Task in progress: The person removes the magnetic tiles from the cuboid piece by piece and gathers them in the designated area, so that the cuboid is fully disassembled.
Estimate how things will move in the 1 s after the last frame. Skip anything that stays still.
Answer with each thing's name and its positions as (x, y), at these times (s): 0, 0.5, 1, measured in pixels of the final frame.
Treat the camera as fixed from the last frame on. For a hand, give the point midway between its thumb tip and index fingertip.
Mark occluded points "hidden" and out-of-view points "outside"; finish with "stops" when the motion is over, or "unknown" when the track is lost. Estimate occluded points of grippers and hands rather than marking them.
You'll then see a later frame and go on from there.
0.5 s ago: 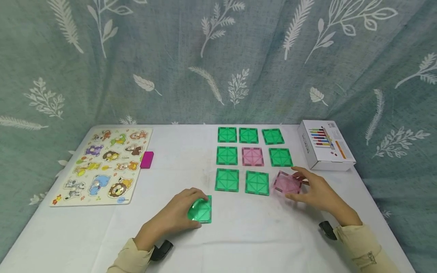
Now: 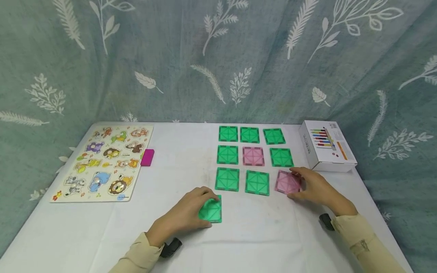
green square magnetic tile: (210, 209) (215, 209) (220, 208)
left hand: (208, 212) (213, 210) (217, 208)

